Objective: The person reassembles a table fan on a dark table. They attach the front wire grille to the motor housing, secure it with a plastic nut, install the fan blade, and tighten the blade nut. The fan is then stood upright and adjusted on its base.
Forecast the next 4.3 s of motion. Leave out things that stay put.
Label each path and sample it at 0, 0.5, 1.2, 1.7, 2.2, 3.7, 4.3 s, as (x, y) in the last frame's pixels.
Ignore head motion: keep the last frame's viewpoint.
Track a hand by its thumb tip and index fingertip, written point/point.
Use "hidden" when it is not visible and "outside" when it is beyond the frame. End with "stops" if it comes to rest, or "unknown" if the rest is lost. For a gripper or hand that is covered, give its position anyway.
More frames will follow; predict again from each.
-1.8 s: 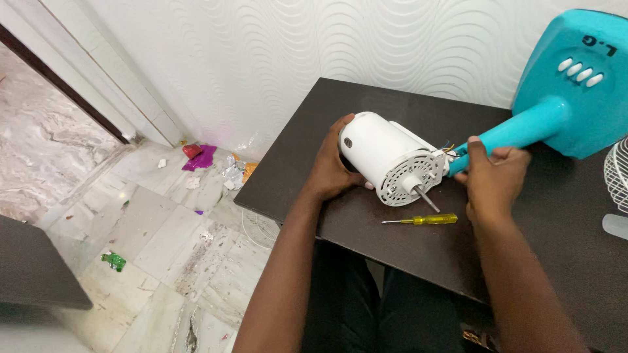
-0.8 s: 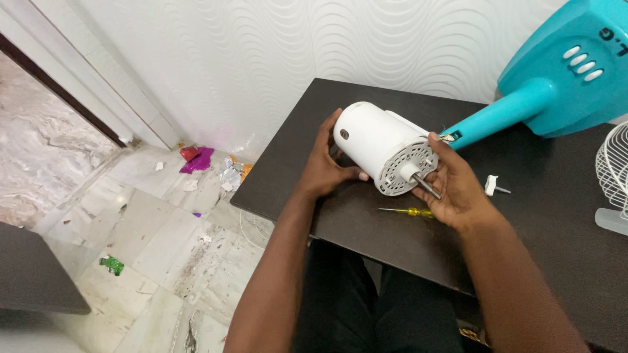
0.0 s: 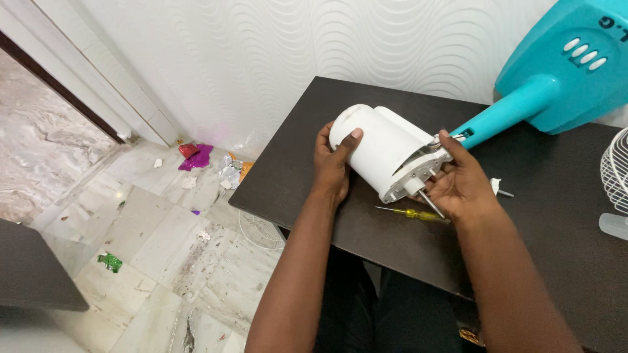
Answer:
white fan motor housing: (385, 152) (379, 153) (373, 147) (377, 143) (385, 142) (392, 157) (375, 142)
teal fan base with neck: (551, 80) (551, 80) (551, 80) (551, 80) (551, 80) (563, 83) (524, 75)
left hand: (359, 131)/(340, 121) (357, 130)/(337, 118) (350, 125)/(329, 116) (352, 127)/(328, 117) (371, 132)/(337, 113) (362, 140)/(362, 115) (383, 185)/(356, 108)
right hand: (441, 135)/(433, 144) (430, 145)/(428, 146) (400, 142)/(444, 137) (396, 154)/(428, 134) (416, 153)/(415, 144) (428, 141)/(415, 144) (410, 119)/(401, 139)

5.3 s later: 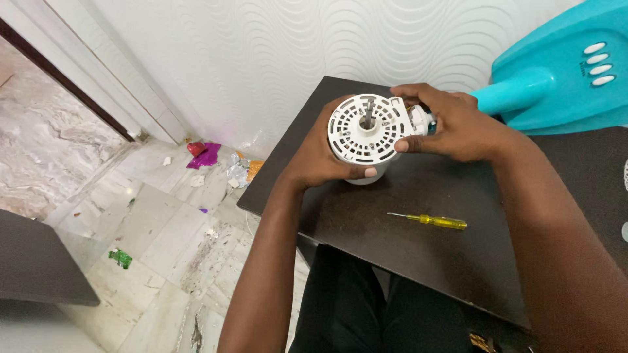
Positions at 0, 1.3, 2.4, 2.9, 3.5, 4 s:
left hand: (372, 175)/(355, 97) (376, 174)/(351, 99) (387, 175)/(348, 97) (377, 178)/(357, 96) (375, 101)/(374, 102) (403, 78)/(384, 98)
right hand: (394, 150)/(394, 91) (402, 160)/(401, 109) (405, 159)/(404, 107) (409, 161)/(405, 105) (409, 156)/(401, 106) (405, 162)/(396, 108)

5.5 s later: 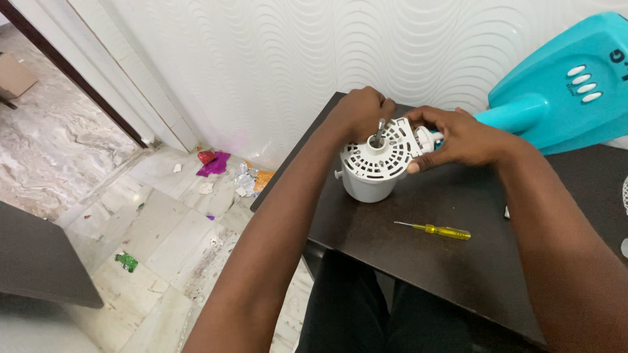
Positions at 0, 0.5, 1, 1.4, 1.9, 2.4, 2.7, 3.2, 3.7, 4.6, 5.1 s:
white fan motor housing: (374, 162) (374, 161) (376, 163) (378, 160) (379, 163) (380, 160) (382, 160) (387, 157) (385, 158) (395, 162) (398, 173)
teal fan base with neck: (547, 98) (546, 98) (543, 101) (542, 101) (542, 108) (550, 106) (543, 112) (566, 122) (562, 122) (563, 134) (563, 134)
left hand: (391, 102)/(379, 123) (387, 109)/(377, 122) (390, 98)/(377, 118) (370, 90)/(367, 111) (372, 118)/(375, 111) (373, 114)/(383, 113) (374, 113)/(384, 112) (381, 106)/(393, 105) (375, 97)/(383, 113) (376, 63)/(386, 79) (376, 79)/(385, 87)
right hand: (411, 173)/(402, 126) (410, 172)/(399, 115) (405, 151)/(400, 117) (404, 139)/(399, 114) (409, 144)/(402, 119) (433, 169)/(434, 123) (429, 168)/(426, 128) (427, 166)/(426, 123) (428, 173)/(438, 120) (534, 174)/(552, 166) (626, 236)/outside

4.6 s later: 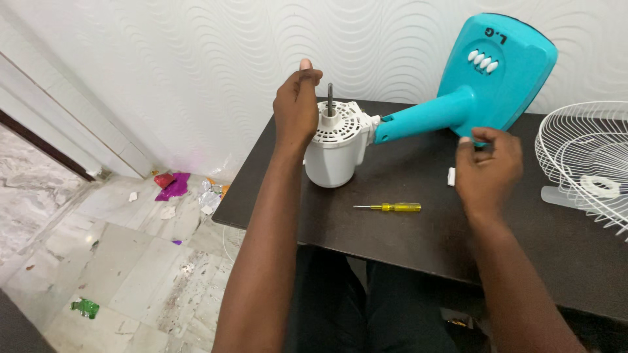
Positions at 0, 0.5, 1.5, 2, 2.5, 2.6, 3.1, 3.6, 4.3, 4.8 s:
white fan motor housing: (335, 145) (338, 155) (341, 159) (333, 158) stops
white wire fan grille: (594, 162) (594, 162) outside (613, 45) (341, 80) (338, 87) (338, 109) (337, 113) (330, 131) (330, 133)
left hand: (307, 62)/(322, 76) (309, 76)/(321, 83) (324, 97)/(322, 98) (296, 86)/(306, 88) (176, 78)/(249, 64) (174, 77)/(243, 72) (202, 94)/(250, 96) (200, 99)/(248, 104) (187, 108)/(238, 101) (194, 113)/(239, 107)
right hand: (461, 140)/(473, 131) (541, 180)/(591, 162) outside/(620, 170) (591, 134)/(593, 135) (432, 171)/(427, 168) (425, 178)/(420, 174) (418, 192)/(418, 186) (378, 202)/(382, 190) (318, 217)/(318, 204) (309, 218)/(300, 201)

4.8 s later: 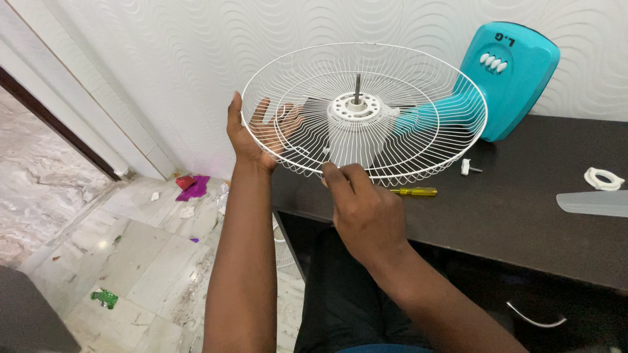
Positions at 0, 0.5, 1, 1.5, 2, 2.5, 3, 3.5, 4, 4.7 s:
left hand: (234, 98)/(269, 98) (236, 97)/(273, 101) (240, 103)/(273, 103) (241, 102)/(273, 103) (238, 93)/(273, 98) (237, 95)/(278, 103) (226, 78)/(225, 88) (345, 26)/(318, 13) (582, 67)/outside (509, 188)/(513, 170)
right hand: (335, 183)/(328, 167) (335, 179)/(325, 161) (333, 176)/(331, 158) (331, 179)/(329, 160) (325, 188)/(334, 163) (349, 179)/(374, 160) (375, 160)/(391, 142) (485, 85)/(487, 96) (556, 109)/(561, 114) (562, 171)/(599, 166)

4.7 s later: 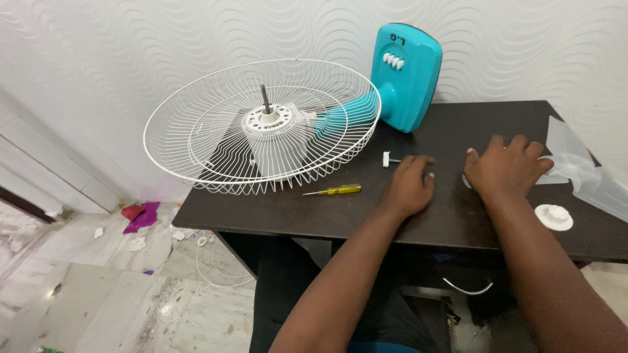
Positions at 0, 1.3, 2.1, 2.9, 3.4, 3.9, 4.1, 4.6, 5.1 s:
white wire fan grille: (268, 119) (268, 119) (276, 121) (278, 125) stops
white plastic ring nut: hidden (377, 51) (266, 89) (272, 117) stops
left hand: (430, 176)/(431, 160) (372, 60)/(370, 45) (273, 142)/(269, 115) (269, 129)/(266, 107) (271, 131)/(263, 105) (271, 129)/(262, 104) (270, 130)/(262, 106) (268, 118)/(260, 111) (260, 125)/(258, 120)
right hand: (472, 154)/(501, 145) (390, 62)/(389, 47) (276, 99)/(270, 78) (286, 118)/(282, 107) (287, 121)/(287, 111) (288, 123)/(281, 94) (287, 120)/(284, 106) (286, 117)/(287, 105) (291, 120)/(286, 107)

